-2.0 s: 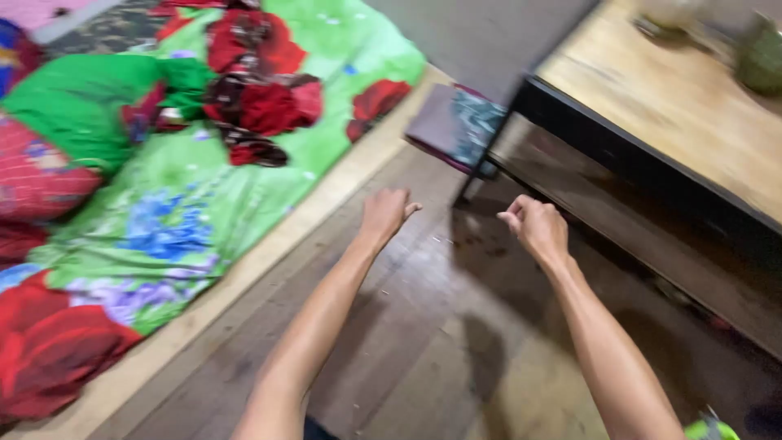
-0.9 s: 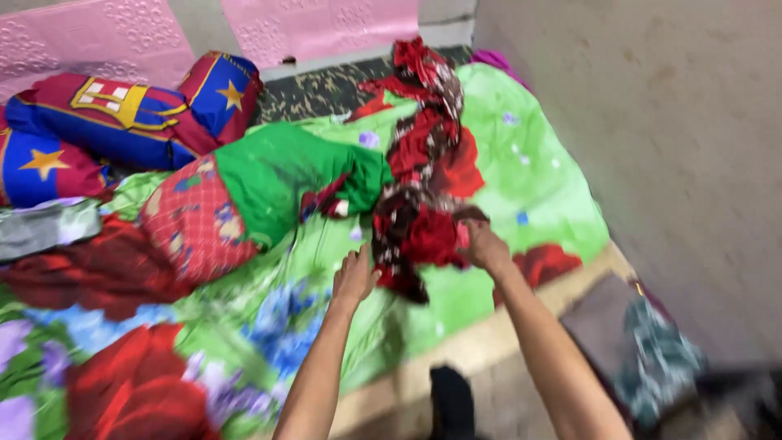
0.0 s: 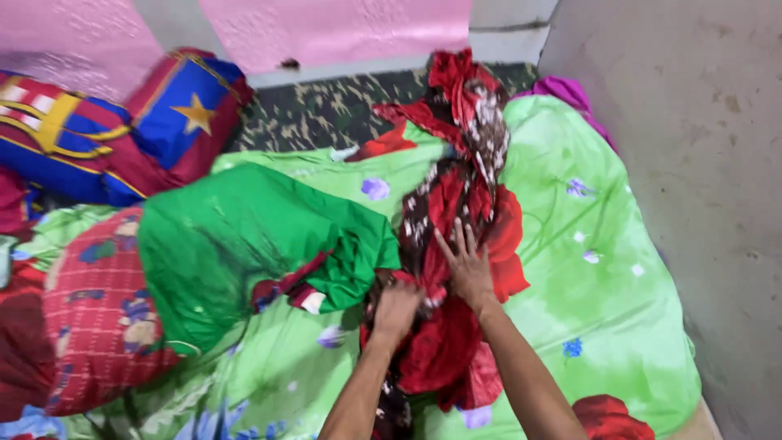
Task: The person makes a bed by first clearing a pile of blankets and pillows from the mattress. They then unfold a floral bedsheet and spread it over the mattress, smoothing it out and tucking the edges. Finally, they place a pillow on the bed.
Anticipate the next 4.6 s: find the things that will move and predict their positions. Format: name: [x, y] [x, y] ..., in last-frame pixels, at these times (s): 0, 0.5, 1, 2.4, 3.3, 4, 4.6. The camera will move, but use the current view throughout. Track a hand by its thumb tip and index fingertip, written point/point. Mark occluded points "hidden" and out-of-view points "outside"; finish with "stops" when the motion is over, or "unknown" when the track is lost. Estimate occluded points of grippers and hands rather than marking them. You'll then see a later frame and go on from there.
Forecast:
red and brown patterned blanket: [446, 238] [367, 300] outside outside stops
red pillow in green pillowcase: [202, 269] [202, 269] [202, 269] [202, 269] [122, 326] outside outside
left hand: [414, 300]/[421, 297] [264, 328]/[265, 310] outside outside [23, 371]/outside unknown
right hand: [457, 286]/[437, 230] [369, 283]/[374, 267] outside [134, 284]/[165, 254] [159, 266]/[212, 241] outside outside

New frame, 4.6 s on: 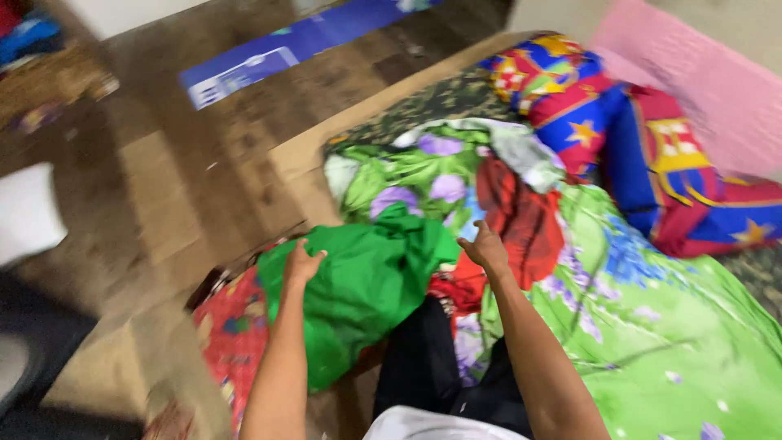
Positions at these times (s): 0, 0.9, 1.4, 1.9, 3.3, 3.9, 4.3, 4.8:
blue and red Barcelona pillow: [556, 98] [556, 98] [538, 84] [572, 80] [153, 343] [160, 354] [167, 356] [179, 336]
blue and red Barcelona bolster: [678, 177] [678, 177] [655, 179] [664, 174] [296, 240] [310, 248] [323, 232] [348, 222]
left hand: [325, 252]/[305, 241] [557, 155]/[544, 128] [549, 157]/[530, 126] [594, 97]/[582, 71] [195, 301]/[144, 320] [250, 324]/[206, 343] [262, 319]/[218, 327] [260, 325]/[242, 319]
right hand: [458, 240]/[475, 224] [623, 172]/[670, 149] [615, 191]/[643, 163] [656, 213]/[669, 191] [266, 259]/[239, 248] [306, 260]/[316, 238] [396, 279]/[415, 231] [400, 272]/[405, 234]

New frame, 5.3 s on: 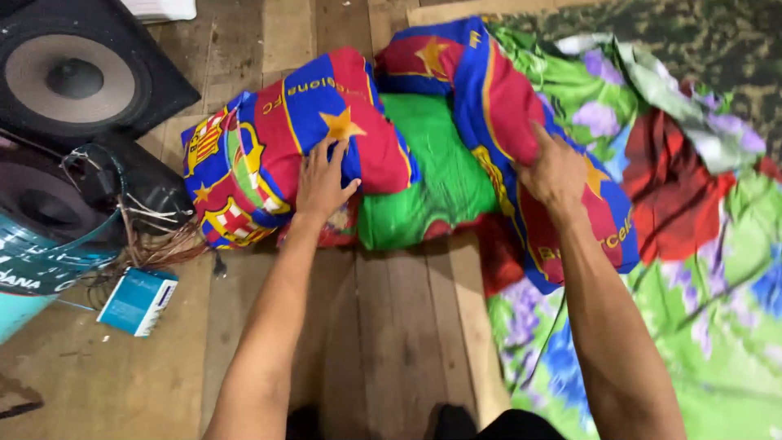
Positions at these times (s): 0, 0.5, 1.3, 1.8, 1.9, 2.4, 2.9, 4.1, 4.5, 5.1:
red and brown patterned blanket: [489, 235] [489, 235] [489, 235] [489, 235] [489, 235] [480, 209] [507, 237] [465, 267] stops
blue and red Barcelona pillow: [293, 153] [258, 160] [282, 145] [248, 117] [243, 119] [260, 118] stops
blue and red Barcelona bolster: [519, 141] [461, 190] [458, 201] [372, 180] [368, 183] [378, 173] [380, 165] stops
green floral bedsheet: [666, 244] [666, 244] [666, 244] [666, 244] [666, 244] [666, 244] [666, 244] [671, 312] outside hidden
left hand: [356, 182]/[344, 144] [348, 175]/[336, 141] [373, 163]/[388, 140] [308, 132]/[336, 101] [301, 138]/[326, 110] [372, 147]/[384, 126] [476, 223]/[493, 202] [514, 262]/[500, 258] [584, 260]/[570, 267] unknown
right hand: [514, 164]/[530, 124] [397, 204]/[406, 168] [492, 184]/[503, 167] [398, 176]/[410, 164] [386, 176]/[386, 165] [453, 204]/[470, 190] [520, 258]/[540, 235] [600, 294]/[601, 295] [705, 337]/[697, 346] unknown

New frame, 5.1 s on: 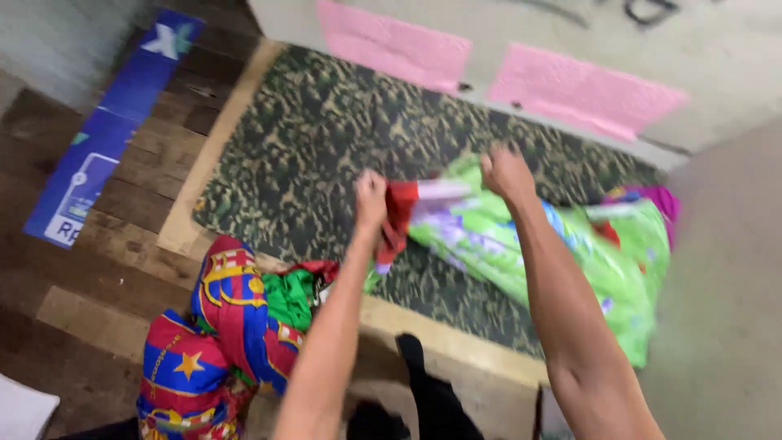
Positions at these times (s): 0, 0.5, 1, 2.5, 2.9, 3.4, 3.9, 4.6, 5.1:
green floral bedsheet: [519, 244] [561, 209] [444, 177] [542, 261] [630, 195] [605, 214] [484, 176] [415, 97] [470, 124]
left hand: [375, 176]/[377, 184] [375, 101]/[373, 110] [319, 96]/[316, 93] [468, 217]/[466, 212] [539, 143]/[537, 120] [506, 130]/[509, 99] [348, 131]/[364, 135] outside [378, 37]/[378, 37]
right hand: [485, 158]/[492, 159] [465, 229]/[482, 174] [477, 177]/[480, 183] [630, 329]/[618, 314] [706, 231]/[754, 210] outside [642, 232]/[667, 217] [534, 168]/[542, 160] [608, 226]/[608, 223]

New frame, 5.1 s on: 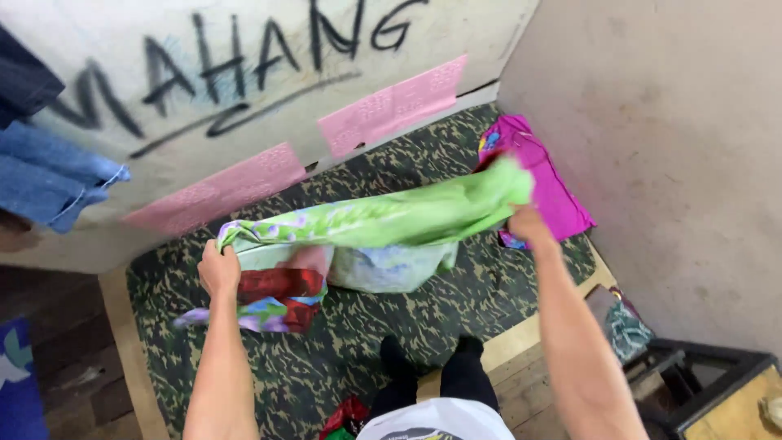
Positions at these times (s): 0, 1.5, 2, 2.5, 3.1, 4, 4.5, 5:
green floral bedsheet: [360, 238] [407, 242] [376, 229] [382, 227] [409, 196] stops
magenta cartoon pillow: [540, 181] [540, 181] [540, 181] [540, 181] [540, 181] [540, 181] [529, 185] [523, 173]
left hand: [227, 249]/[225, 246] [388, 177]/[384, 173] [359, 136]/[357, 134] [365, 124]/[365, 122] [448, 147]/[446, 146] [486, 162]/[479, 157] [504, 159]/[500, 156] [484, 155]/[478, 154]
right hand: [515, 217]/[511, 210] [528, 160]/[520, 153] [470, 134]/[457, 130] [459, 125]/[453, 120] [533, 186]/[530, 183] [541, 227]/[557, 236] [551, 218]/[557, 228] [555, 208]/[555, 214]

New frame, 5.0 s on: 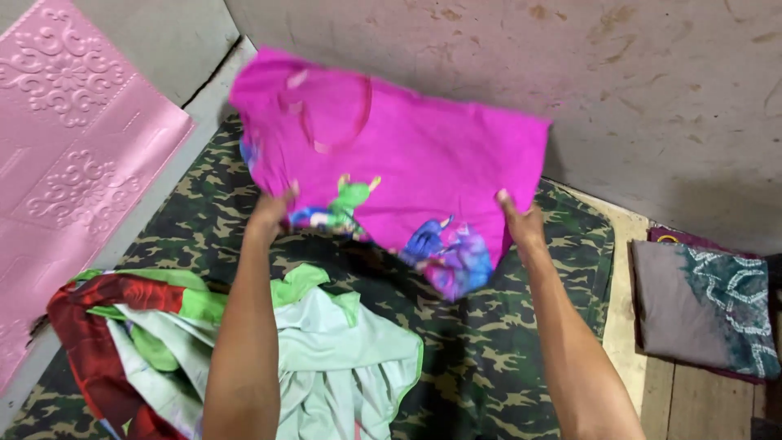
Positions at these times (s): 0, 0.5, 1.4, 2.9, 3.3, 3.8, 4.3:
magenta cartoon pillow: [391, 165] [372, 209] [379, 215] [371, 214] stops
left hand: [299, 181]/[294, 186] [275, 204]/[256, 196] [283, 219]/[240, 202] [352, 217]/[333, 185] [334, 212]/[303, 187] [263, 282]/[248, 279] [187, 374]/[160, 320]
right hand: [496, 188]/[501, 197] [489, 233]/[514, 229] [502, 245]/[535, 229] [430, 239]/[455, 210] [439, 236]/[471, 218] [387, 248]/[389, 244] [278, 340]/[257, 288]

